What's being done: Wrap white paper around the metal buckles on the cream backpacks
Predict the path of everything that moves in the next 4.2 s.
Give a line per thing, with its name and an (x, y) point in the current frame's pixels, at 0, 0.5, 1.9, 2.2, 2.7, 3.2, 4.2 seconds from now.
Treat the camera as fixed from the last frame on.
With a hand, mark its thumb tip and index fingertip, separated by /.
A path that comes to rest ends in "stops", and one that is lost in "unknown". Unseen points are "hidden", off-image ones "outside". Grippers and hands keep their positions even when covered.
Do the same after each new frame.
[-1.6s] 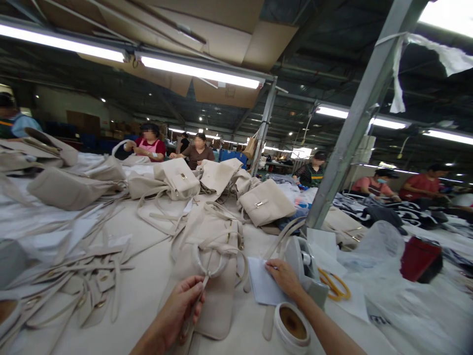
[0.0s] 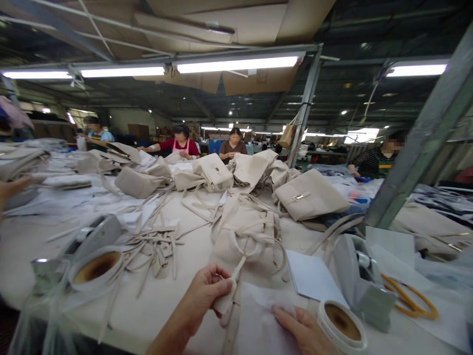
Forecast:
white paper sheet: (265, 320) (241, 301) (253, 308) (258, 308) (255, 304) (244, 301) (242, 298)
left hand: (235, 284)/(228, 282) (237, 300)/(229, 300) (254, 283)/(247, 289) (257, 284)/(250, 287) (258, 287)/(254, 284) (253, 280)/(245, 279) (244, 275)/(247, 280)
right hand: (271, 307)/(267, 322) (240, 284)/(232, 286) (254, 293)/(244, 287) (251, 312)/(257, 291) unknown

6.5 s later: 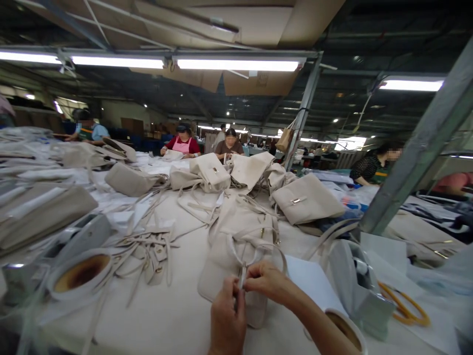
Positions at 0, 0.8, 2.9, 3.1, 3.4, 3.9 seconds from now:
cream backpack: (240, 247) (240, 247) (240, 247) (242, 222) (241, 220) (223, 214)
left hand: (241, 290)/(242, 281) (244, 288)/(247, 290) (210, 241)/(210, 238) (225, 231)/(223, 234) (225, 230)/(225, 225) (192, 181)/(192, 179)

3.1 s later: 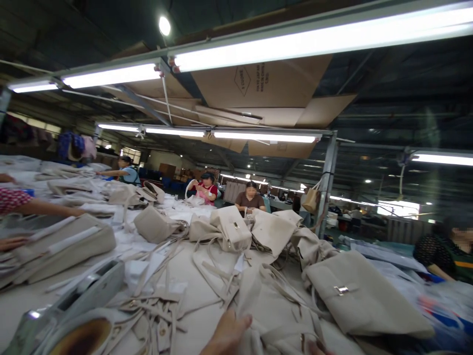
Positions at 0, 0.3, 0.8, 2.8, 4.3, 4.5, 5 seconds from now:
cream backpack: (272, 311) (272, 307) (251, 294) (232, 224) stops
cream backpack: (273, 232) (273, 232) (273, 232) (273, 230) (255, 262) (258, 280) (260, 290)
left hand: (248, 318)/(245, 321) (250, 318)/(250, 308) (220, 242)/(220, 238) (234, 304)/(240, 307) (229, 297)/(235, 298) (235, 287)/(238, 294) (259, 293)/(251, 306)

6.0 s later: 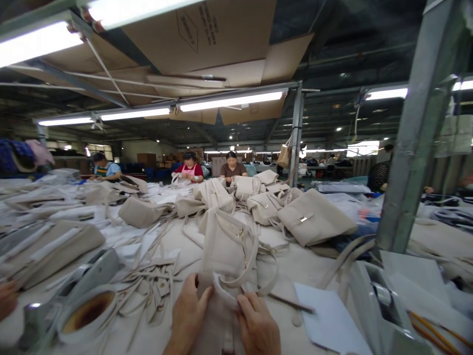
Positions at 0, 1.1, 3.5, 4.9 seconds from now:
cream backpack: (225, 264) (211, 269) stops
right hand: (244, 307)/(234, 302) (198, 318)/(192, 321) unknown

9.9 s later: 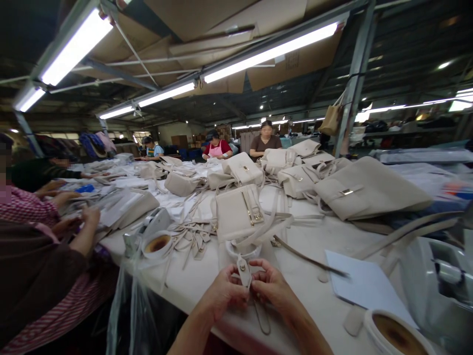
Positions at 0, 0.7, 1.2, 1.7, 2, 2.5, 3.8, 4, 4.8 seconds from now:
cream leather tag with strap: (244, 272) (245, 270) (248, 283) (252, 285) (252, 290) (254, 285) (250, 320) (245, 321) (225, 270)
left hand: (249, 298)/(248, 273) (240, 280)/(247, 285) (243, 281)/(246, 285) (248, 280)/(252, 283) (248, 278)/(251, 282) (253, 285)/(258, 287) (255, 281)/(253, 268) (251, 269)/(252, 271) (237, 254)/(235, 253)
right hand: (253, 286)/(249, 267) (252, 285)/(254, 270) (256, 304)/(250, 303) (255, 303)/(251, 301) (258, 308)/(255, 307) (260, 312)/(259, 309) unknown

